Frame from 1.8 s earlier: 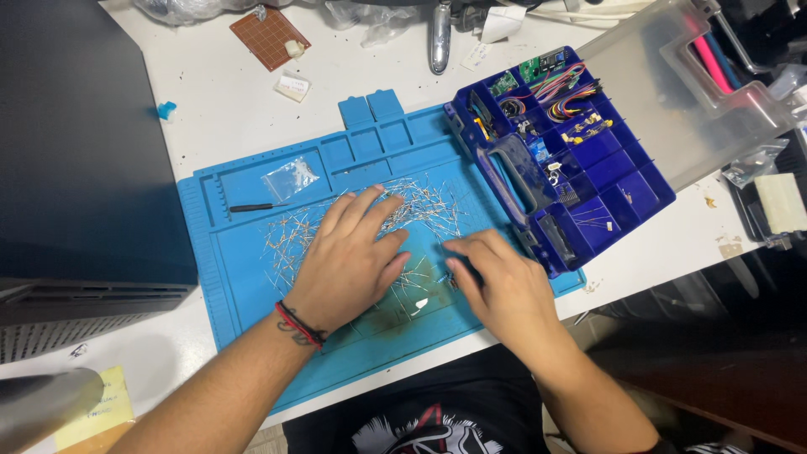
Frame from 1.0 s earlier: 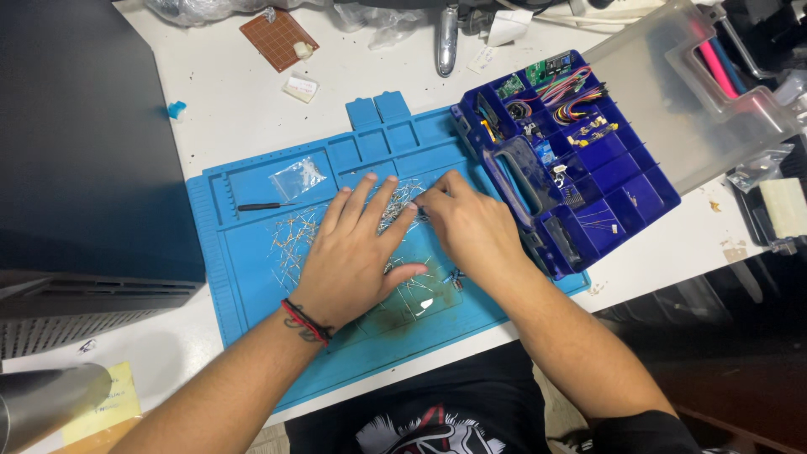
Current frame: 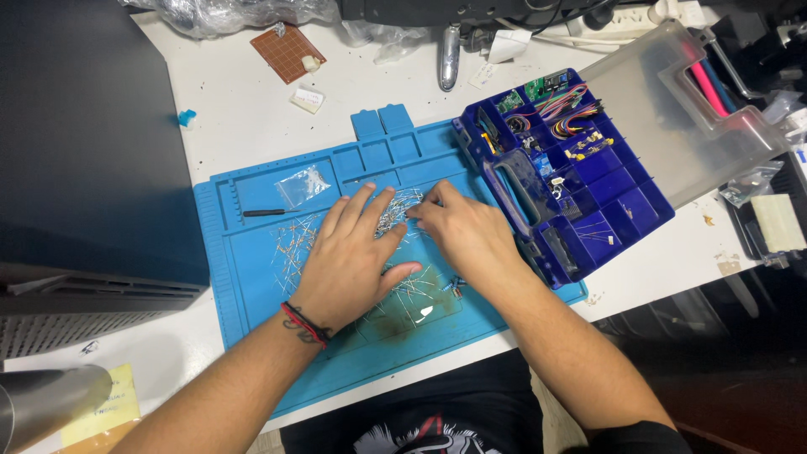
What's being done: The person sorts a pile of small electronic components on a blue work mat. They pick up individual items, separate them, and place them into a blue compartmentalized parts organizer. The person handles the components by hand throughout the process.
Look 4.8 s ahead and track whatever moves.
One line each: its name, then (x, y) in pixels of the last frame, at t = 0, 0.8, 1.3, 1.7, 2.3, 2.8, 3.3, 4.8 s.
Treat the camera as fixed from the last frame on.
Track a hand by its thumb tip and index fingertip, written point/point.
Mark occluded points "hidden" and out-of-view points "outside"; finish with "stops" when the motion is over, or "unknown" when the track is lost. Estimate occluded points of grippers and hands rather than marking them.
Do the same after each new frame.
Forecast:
pile of small wire-lead components: (396, 222) (396, 222) (396, 222) (396, 222) (396, 222) (396, 222) (396, 222) (341, 252)
left hand: (420, 267)/(401, 230) (409, 245)/(402, 225) (411, 260)/(399, 223) (416, 263)/(402, 229) (401, 251)/(397, 225) (402, 250)/(397, 229) (403, 250)/(402, 231) (315, 263)/(315, 254)
right hand: (424, 222)/(421, 222) (417, 227)/(419, 221) (427, 209)/(425, 197) (422, 223)/(421, 217) (417, 226)/(416, 216) (428, 215)/(420, 201) (454, 276)/(450, 267) (395, 256)/(394, 240)

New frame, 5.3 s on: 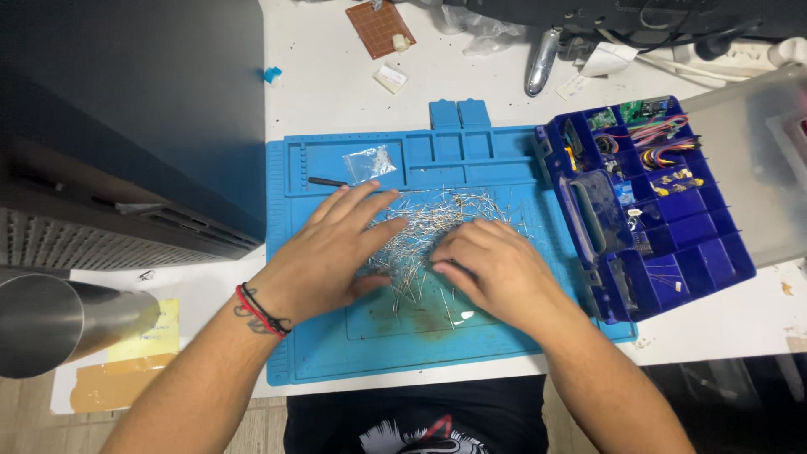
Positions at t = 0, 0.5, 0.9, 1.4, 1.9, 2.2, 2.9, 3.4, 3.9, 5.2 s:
pile of small wire-lead components: (414, 237) (431, 230) (426, 231) (451, 231) (459, 233) stops
left hand: (379, 284)/(404, 223) (398, 319)/(408, 318) (415, 294)/(402, 297) (408, 274)/(400, 264) (414, 294)/(427, 242) (407, 289)/(428, 252) (404, 287)/(420, 257) (407, 287)/(417, 257) (407, 287)/(419, 259) (414, 287)/(424, 261)
right hand: (433, 268)/(433, 261) (457, 306)/(446, 300) (438, 338)/(431, 323) (429, 327)/(421, 289) (439, 292)/(467, 228) (452, 257)/(494, 192) (465, 208)/(467, 204) (462, 213)/(464, 207) (461, 211)/(463, 202) (527, 284)/(513, 266)

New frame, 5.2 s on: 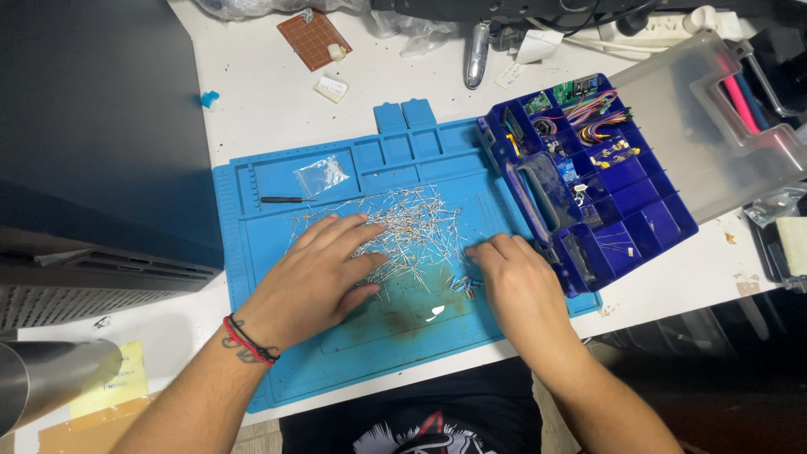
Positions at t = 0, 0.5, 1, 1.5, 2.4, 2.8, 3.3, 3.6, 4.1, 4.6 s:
pile of small wire-lead components: (398, 231) (398, 231) (398, 231) (398, 231) (398, 231) (398, 231) (398, 231) (398, 231) (398, 231) (376, 238)
left hand: (377, 289)/(384, 262) (377, 290)/(384, 263) (373, 293)/(379, 267) (373, 291)/(379, 266) (367, 282)/(362, 265) (371, 282)/(378, 256) (371, 284)/(379, 261) (372, 284)/(376, 263) (370, 282)/(376, 257) (354, 290)/(358, 240)
right hand: (488, 269)/(472, 255) (452, 256)/(458, 256) (460, 240)/(448, 228) (467, 253)/(466, 247) (402, 257)/(398, 245) (479, 246)/(478, 225) (469, 242)/(478, 232) (470, 241)/(477, 242) (455, 241)/(462, 236) (417, 250)/(415, 230)

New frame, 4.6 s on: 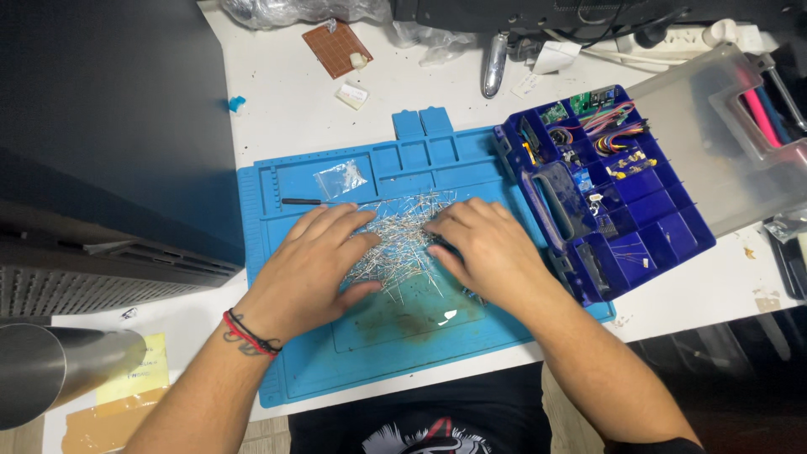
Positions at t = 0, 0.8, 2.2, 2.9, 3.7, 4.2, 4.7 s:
pile of small wire-lead components: (398, 238) (386, 242) (403, 231) (401, 229) (410, 224) stops
tiny component with thin wire leads: hidden hidden hidden hidden (403, 253) (408, 251) (447, 232)
left hand: (370, 290)/(376, 242) (363, 268)/(365, 247) (379, 291)/(387, 280) (389, 275)/(378, 269) (396, 267)/(394, 258) (402, 257)/(404, 251) (390, 245)/(396, 241)
right hand: (433, 253)/(432, 234) (402, 281)/(397, 233) (431, 267)/(431, 261) (414, 268)/(424, 261) (404, 262)/(414, 257) (413, 255)/(415, 247) (449, 233)/(451, 227)

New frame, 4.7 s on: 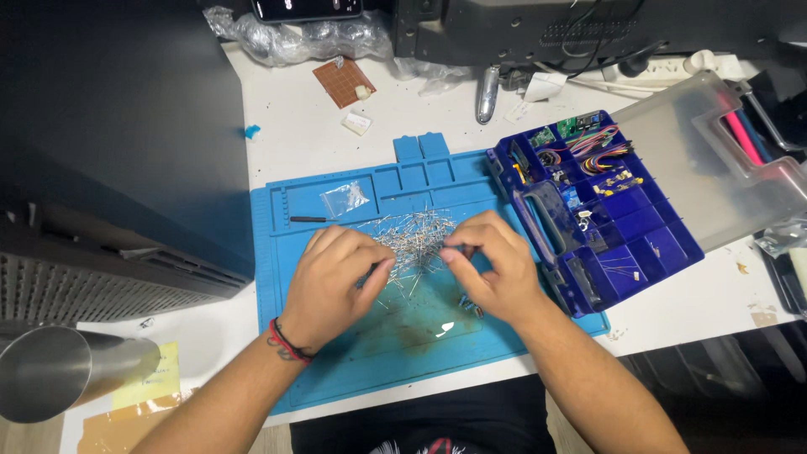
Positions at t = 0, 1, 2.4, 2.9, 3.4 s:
tiny component with thin wire leads: (440, 248) (438, 249) (642, 218) hidden hidden
left hand: (388, 261)/(393, 257) (422, 256)/(428, 256) (413, 245)/(410, 250) (370, 237)/(393, 221) (396, 259)/(404, 251)
right hand: (442, 249)/(444, 244) (441, 258)/(446, 246) (656, 221)/(648, 225) (540, 251)/(540, 238) (428, 268)/(426, 256)

